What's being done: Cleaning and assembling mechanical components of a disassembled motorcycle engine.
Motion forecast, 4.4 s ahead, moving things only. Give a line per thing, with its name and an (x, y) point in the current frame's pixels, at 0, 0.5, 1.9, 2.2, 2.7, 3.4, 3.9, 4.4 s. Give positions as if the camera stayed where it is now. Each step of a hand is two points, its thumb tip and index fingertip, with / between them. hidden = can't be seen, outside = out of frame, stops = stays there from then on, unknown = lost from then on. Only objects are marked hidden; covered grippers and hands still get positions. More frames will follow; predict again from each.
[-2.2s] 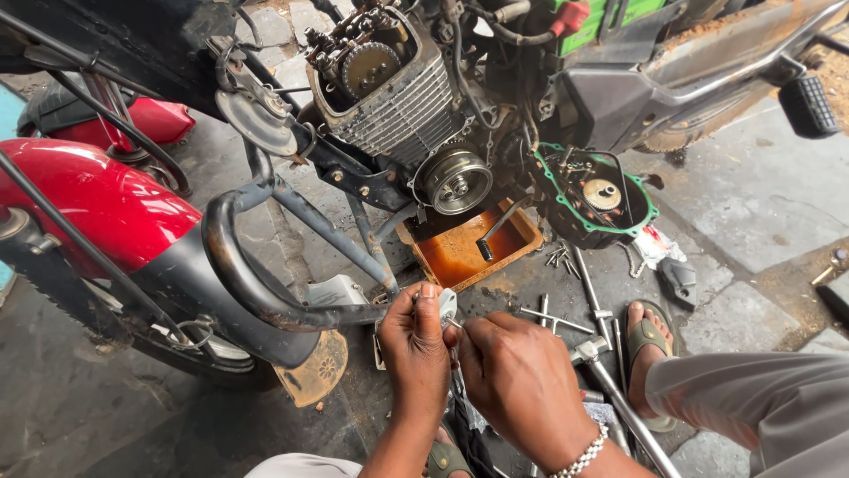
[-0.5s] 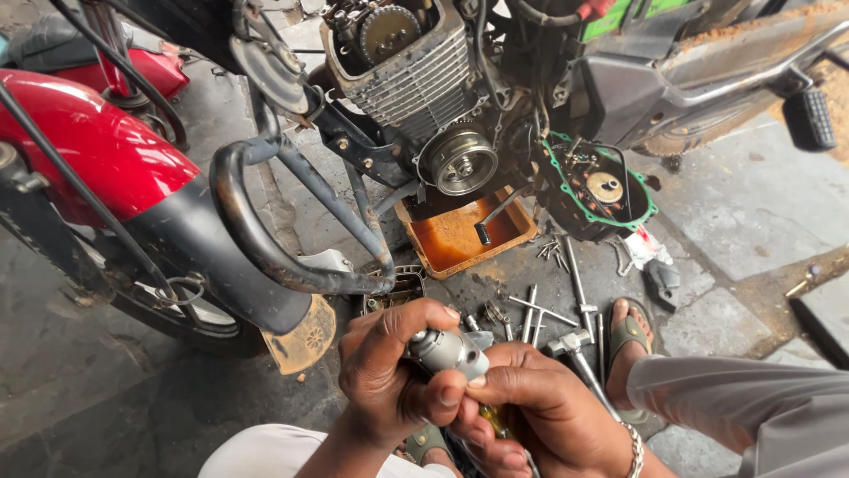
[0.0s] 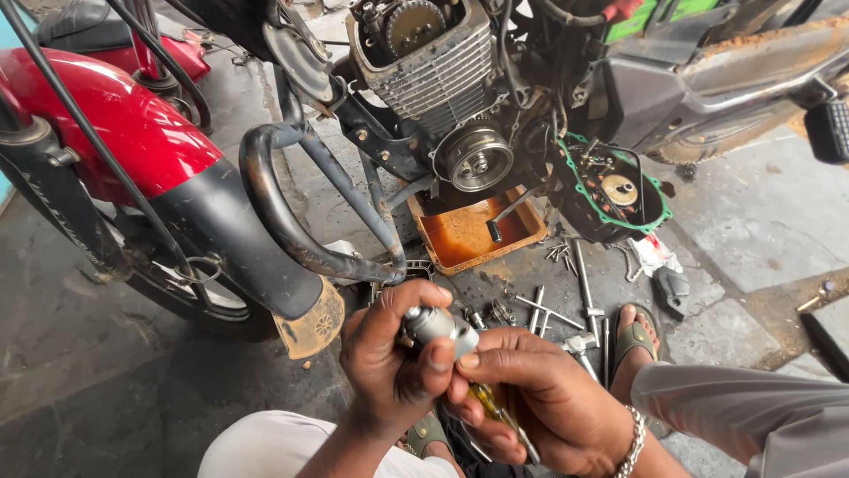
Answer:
silver cam chain tensioner: (440, 332) (415, 290) (431, 278) (441, 274) (451, 277) (466, 272) (463, 270) (470, 278)
yellow-handled screwdriver: (488, 401) (491, 368) (510, 405) stops
left hand: (448, 346)/(438, 295) (421, 291)/(422, 267) (410, 256)/(434, 276) (420, 251)/(447, 267) (430, 256)/(454, 263) (452, 252)/(471, 266) stops
right hand: (469, 361)/(462, 392) (467, 334)/(459, 352) (466, 292)/(466, 285) (484, 299)/(481, 284) (460, 304)/(462, 287) (477, 305)/(461, 283) (478, 301)/(470, 279) (490, 302)/(486, 273)

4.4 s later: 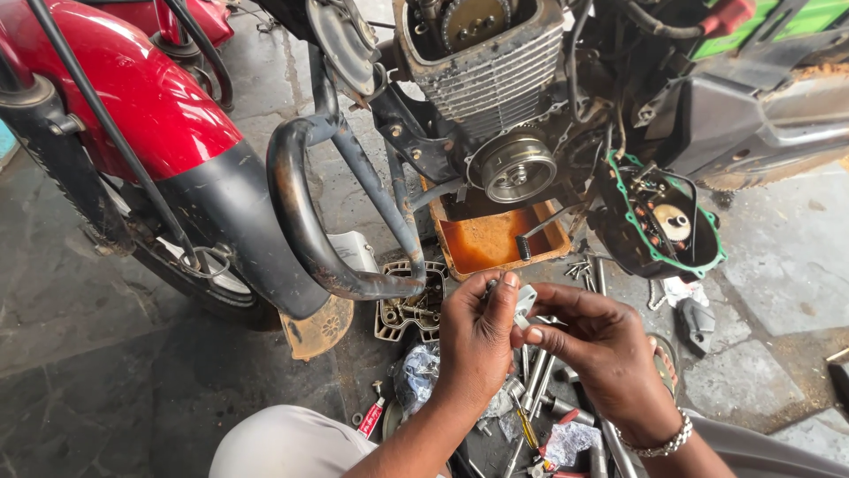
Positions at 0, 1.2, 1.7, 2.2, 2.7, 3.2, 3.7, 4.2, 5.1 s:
silver cam chain tensioner: (521, 303) (519, 304) (516, 305) (519, 307) (534, 316) (484, 329) (473, 383) (470, 379) (472, 375)
dark worn chain tensioner: hidden hidden hidden hidden hidden hidden (506, 339) (506, 339) (488, 338)
left hand: (509, 276)/(523, 291) (506, 282)/(519, 296) (504, 280)/(519, 292) (512, 283)/(522, 290) (580, 337)/(526, 250) (521, 344)/(486, 332) (487, 390)/(463, 385) (480, 387)/(461, 383) (488, 340)/(484, 329)
right hand: (540, 332)/(535, 297) (527, 336)/(525, 300) (527, 334)/(522, 298) (541, 329)/(528, 294) (590, 296)/(560, 286) (536, 302)/(524, 302) (504, 390)/(512, 391) (507, 340)/(509, 335) (485, 348)/(484, 319)

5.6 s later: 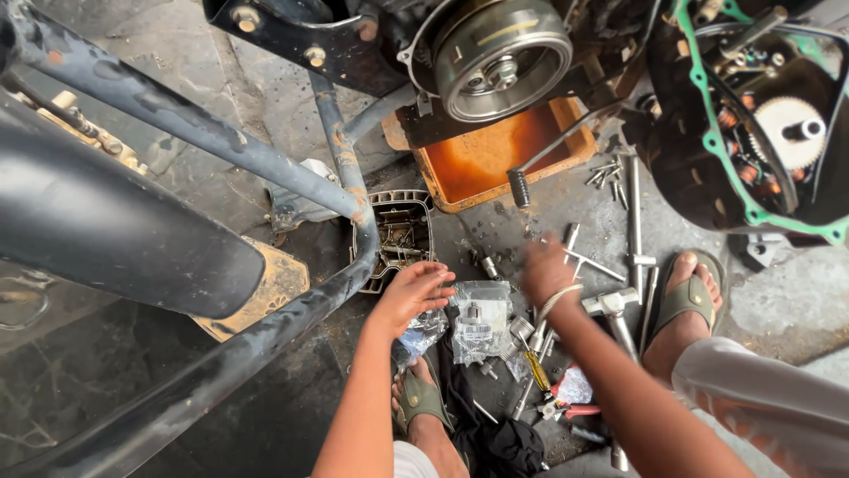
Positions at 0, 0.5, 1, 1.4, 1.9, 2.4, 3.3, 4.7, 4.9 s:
black cloth rag: (499, 443) (450, 386) (645, 349) (631, 373) (621, 373) (673, 332) (602, 358) (523, 280) (477, 250)
small oval gasket: (464, 261) (457, 255) hidden hidden hidden (613, 349) (634, 285) hidden (570, 317)
left hand: (440, 271)/(445, 269) (459, 256)/(468, 253) (564, 307)/(584, 277) (612, 389)/(586, 389) (610, 400)/(596, 389) (584, 333)/(594, 342) (635, 366)/(578, 254) (596, 279)/(571, 271) (524, 224)/(515, 231)
right hand: (523, 277)/(526, 264) (454, 445)/(455, 440) (753, 355)/(734, 302) (630, 370)/(638, 327) (614, 394)/(619, 315) (688, 356)/(688, 281) (667, 309)/(618, 300) (580, 331)/(581, 340) (599, 342)/(609, 340)

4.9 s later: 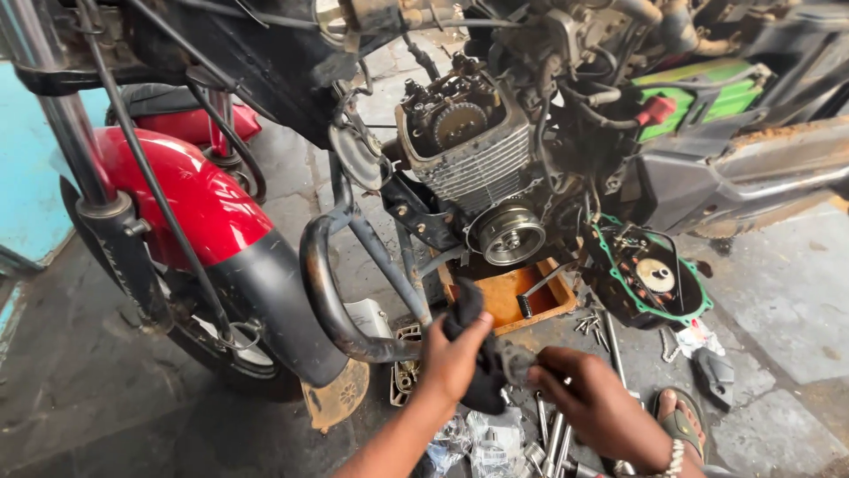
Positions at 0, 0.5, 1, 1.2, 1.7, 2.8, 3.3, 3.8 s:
black cloth rag: (475, 348) (517, 413) (503, 379) (462, 328) hidden (297, 274) stops
small oval gasket: (517, 364) (528, 345) (459, 358) hidden hidden hidden hidden hidden
left hand: (490, 319)/(490, 329) (527, 372)/(521, 348) (452, 348)/(459, 360) (470, 416)/(460, 425) outside outside (443, 415)/(434, 415) (471, 384)/(471, 410)
right hand: (529, 371)/(540, 379) (540, 350)/(530, 344) (522, 364)/(518, 355) (457, 298)/(478, 287) (187, 319)/(267, 271) outside unknown

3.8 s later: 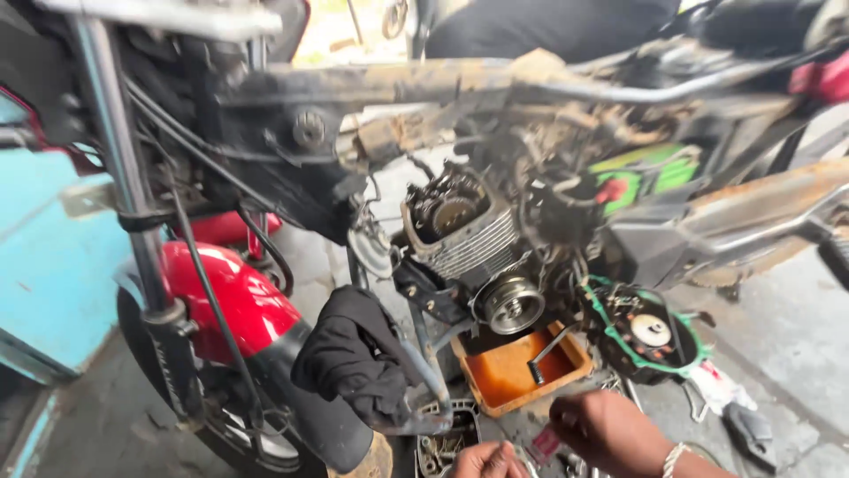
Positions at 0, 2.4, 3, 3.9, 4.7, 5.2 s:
red sealant tube: (545, 442) (539, 444) (533, 444) (514, 440) (515, 437) (524, 439)
small oval gasket: hidden hidden hidden (506, 416) (570, 420) (513, 424)
left hand: (509, 447)/(516, 473) (543, 453)/(548, 445) (547, 448)/(550, 443) (527, 434)/(527, 435) (526, 432)/(527, 438) (539, 434)/(538, 436)
right hand: (558, 439)/(564, 433) (562, 420)/(569, 402) (556, 421)/(581, 430) (568, 446)/(544, 415) (585, 417)/(553, 396) (552, 424)/(544, 403)

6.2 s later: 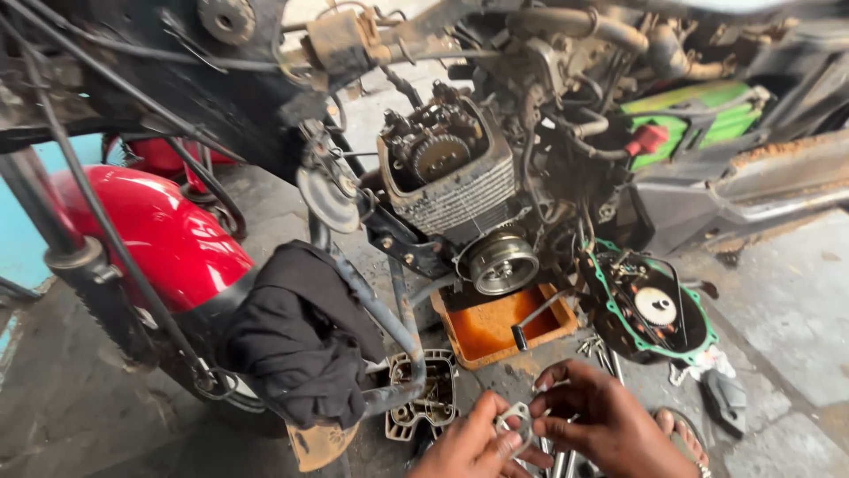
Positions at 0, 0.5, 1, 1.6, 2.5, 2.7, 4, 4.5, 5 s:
small oval gasket: (515, 425) (542, 402) hidden hidden hidden hidden (527, 437) (516, 402) (525, 414)
left hand: (512, 431)/(515, 421) (500, 421)/(499, 426) (520, 455)/(503, 462) (519, 453)/(495, 468) unknown
right hand: (540, 421)/(537, 388) (550, 401)/(555, 380) (544, 435)/(548, 422) (546, 455)/(545, 446) (551, 445)/(559, 453) (526, 453)/(538, 424) (537, 429)/(546, 435) (538, 421)/(539, 420) (540, 401)/(540, 429)

